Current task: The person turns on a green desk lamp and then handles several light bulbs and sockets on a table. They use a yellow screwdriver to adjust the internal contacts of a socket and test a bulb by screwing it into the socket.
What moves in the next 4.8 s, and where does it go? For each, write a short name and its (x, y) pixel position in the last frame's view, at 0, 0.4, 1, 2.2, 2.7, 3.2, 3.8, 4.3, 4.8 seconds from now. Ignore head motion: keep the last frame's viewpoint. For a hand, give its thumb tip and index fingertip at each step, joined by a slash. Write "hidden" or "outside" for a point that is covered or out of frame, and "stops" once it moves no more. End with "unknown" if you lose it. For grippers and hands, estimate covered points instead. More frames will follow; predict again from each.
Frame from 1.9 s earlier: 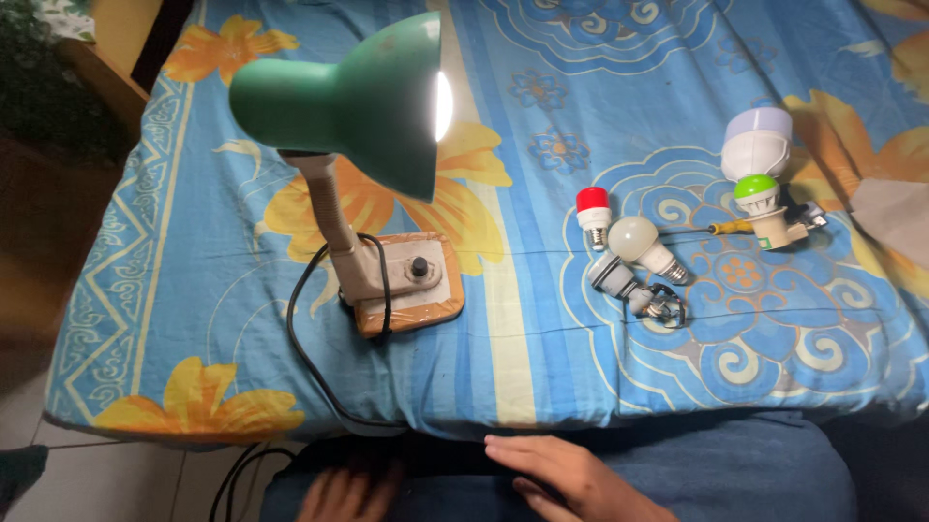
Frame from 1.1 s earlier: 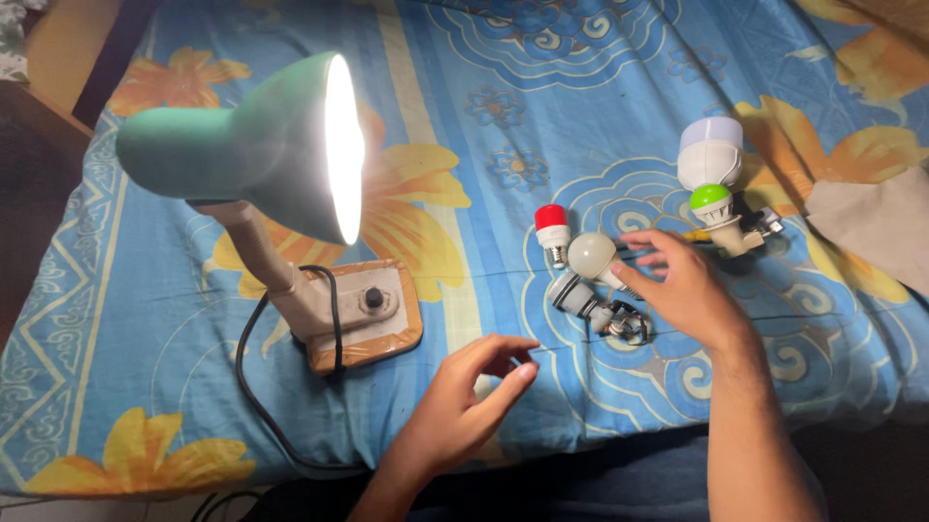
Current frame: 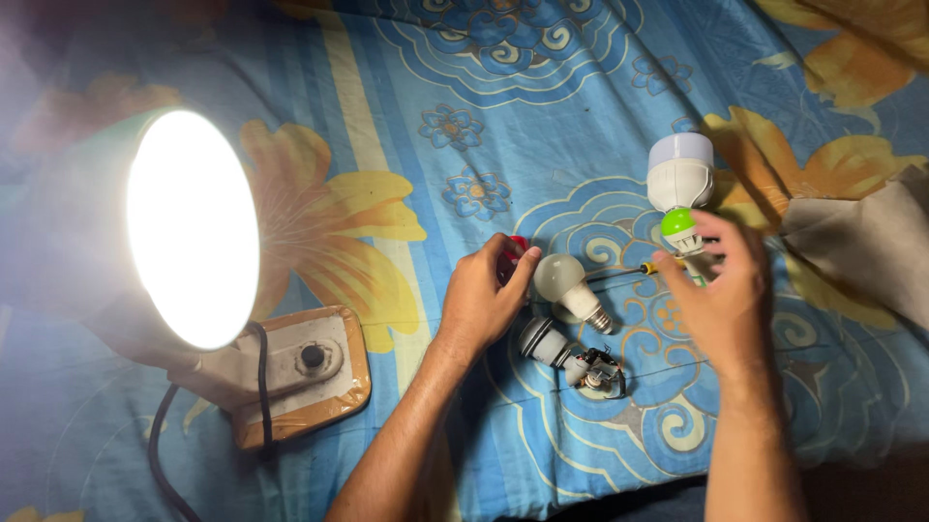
green-topped LED bulb: (682, 231) (721, 220) (575, 241) (573, 251) (576, 259) (569, 257) (570, 262) (569, 254) (576, 260)
cream plug-in bulb socket: (698, 267) (725, 255) (529, 271) (524, 280) (532, 288) (519, 284) stops
left hand: (536, 250)/(522, 257) (508, 248)/(515, 254) (550, 289)/(527, 245) (552, 303)/(528, 272) (562, 305)/(533, 266) (544, 293)/(531, 280) (552, 303)/(529, 270) stops
right hand: (652, 260)/(686, 217) (696, 256)/(741, 213) (557, 275)/(577, 217) (571, 260)/(579, 238) (565, 256)/(568, 246) (570, 273)/(562, 230) (568, 262)/(570, 227) (577, 269)/(586, 220) (575, 282)/(587, 223)

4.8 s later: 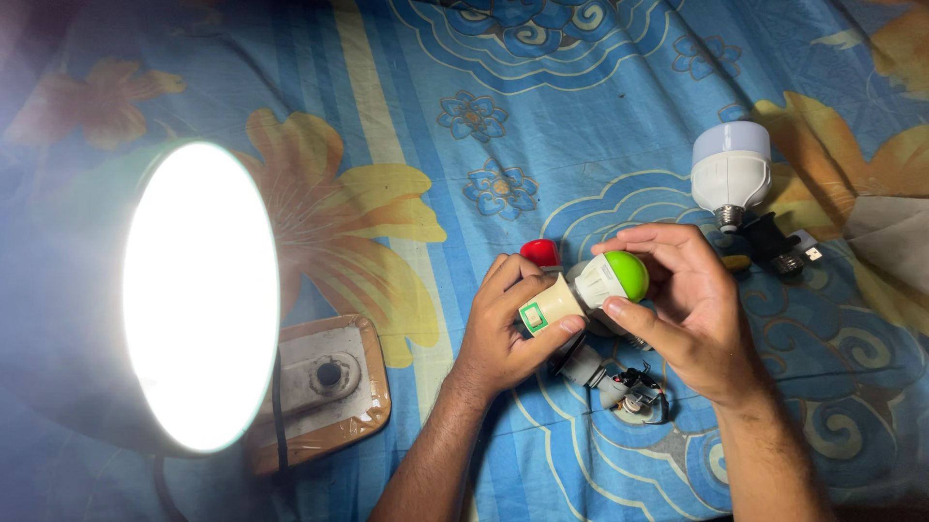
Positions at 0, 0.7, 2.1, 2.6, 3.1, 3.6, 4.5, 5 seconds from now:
green-topped LED bulb: (611, 280) (606, 278) (668, 319) stops
cream plug-in bulb socket: (550, 307) (541, 302) (513, 243) (528, 253) (542, 264) (562, 284) stops
yellow screwdriver: (736, 262) (736, 262) (736, 262) (736, 262) (736, 262) (736, 262) (665, 289) (602, 286)
left hand: (581, 325)/(555, 286) (567, 307)/(552, 284) (518, 264)/(497, 219) (532, 272)/(510, 232) (550, 284)/(525, 238) (566, 307)/(556, 259) stops
right hand: (610, 305)/(625, 238) (602, 301)/(604, 251) (721, 280)/(714, 252) (576, 319)/(598, 257) (697, 286)/(693, 253) (733, 296)/(725, 254) (693, 290)/(727, 256) (612, 284)/(647, 251)

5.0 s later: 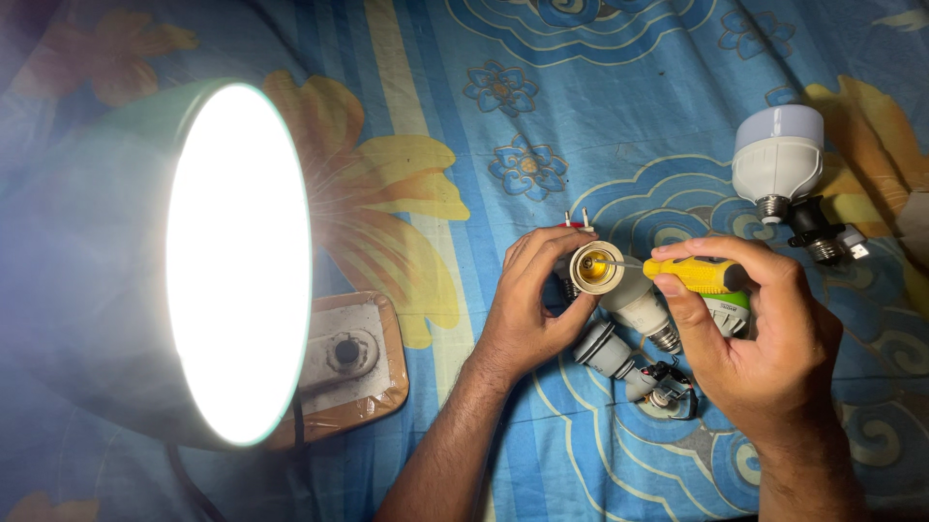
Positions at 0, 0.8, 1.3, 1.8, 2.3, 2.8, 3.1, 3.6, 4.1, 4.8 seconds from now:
yellow screwdriver: (675, 271) (652, 269) (658, 257) (658, 259) (658, 258) (657, 264) (661, 262) (657, 260) (654, 259) (636, 261)
right hand: (658, 270)/(703, 236) (666, 272)/(705, 242) (696, 281)/(698, 249) (695, 274)/(722, 256) (702, 274)/(722, 252) (678, 285)/(722, 259) (693, 287)/(732, 260) (670, 284)/(722, 262) (690, 290)/(717, 264) (671, 270)/(678, 257)

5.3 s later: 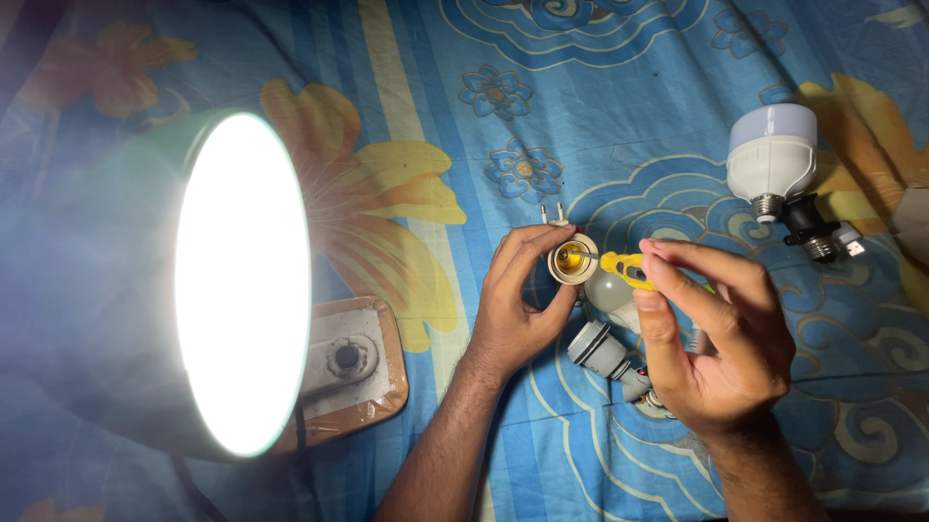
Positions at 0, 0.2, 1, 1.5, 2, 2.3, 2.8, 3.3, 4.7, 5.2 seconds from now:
right hand: (644, 279)/(654, 258) (642, 286)/(654, 261) (637, 280)/(656, 271) (647, 285)/(651, 266) (639, 278)/(658, 261) (637, 276)/(649, 255) (644, 272)/(654, 253) (635, 275)/(648, 256) (630, 279)/(658, 248) (639, 276)/(671, 243)

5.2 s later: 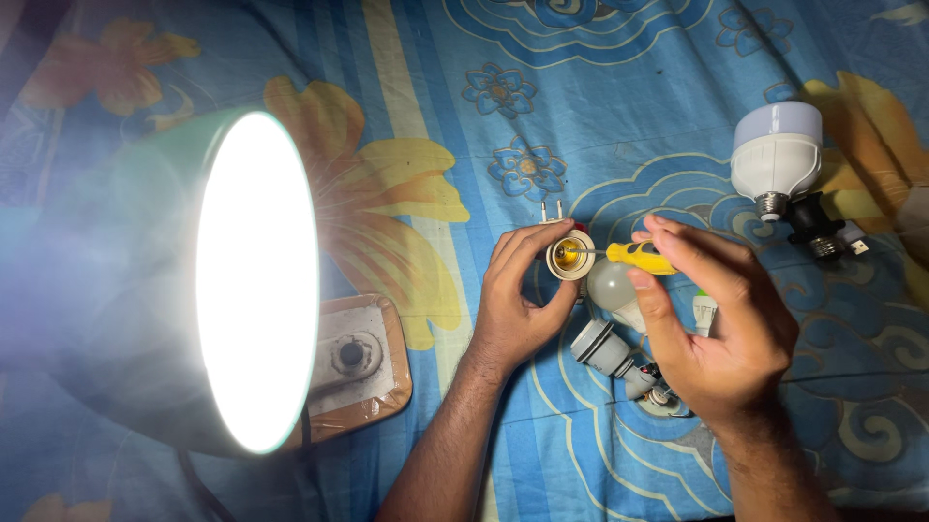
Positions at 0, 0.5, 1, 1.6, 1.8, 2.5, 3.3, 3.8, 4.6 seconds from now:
cream plug-in bulb socket: (570, 255) (542, 242) (519, 272) (534, 329) (545, 348) (519, 325) (524, 335) stops
yellow screwdriver: (629, 255) (834, 255) (757, 330) (757, 330) (757, 330) (693, 299) (631, 302) (597, 317) (566, 329)
left hand: (571, 278)/(566, 223) (537, 239)/(532, 198) (488, 261)/(525, 261) (513, 312)/(537, 303) (572, 371)/(544, 307) (545, 329)/(525, 311) (547, 336)/(535, 302) (554, 341)/(539, 306) (556, 338)/(542, 306)
right hand: (640, 272)/(673, 239) (774, 248)/(797, 198) (736, 292)/(742, 247) (560, 352)/(542, 309) (578, 351)/(558, 314) (675, 295)/(686, 269) (615, 304)/(652, 238) (587, 320)/(614, 267) (583, 328)/(601, 301)

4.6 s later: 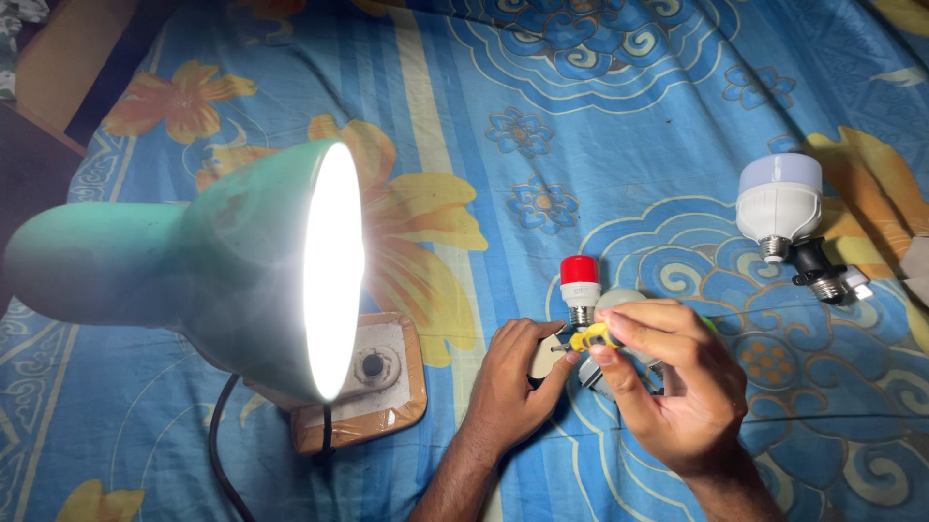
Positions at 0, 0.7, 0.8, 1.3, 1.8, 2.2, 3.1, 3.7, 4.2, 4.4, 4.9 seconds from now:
yellow screwdriver: (589, 338) (592, 337) (594, 341) (601, 338) (607, 339) (614, 342) (600, 336) (604, 342) (613, 339) (614, 339) (605, 343)
right hand: (602, 347)/(620, 322) (601, 335)/(617, 318) (603, 343)/(615, 323) (602, 343)/(614, 320) (609, 346)/(627, 320) (586, 357)/(629, 323) (610, 351)/(614, 327) (591, 348)/(613, 328) (595, 340)/(642, 322) (605, 344)/(634, 322) (592, 347)/(617, 317)

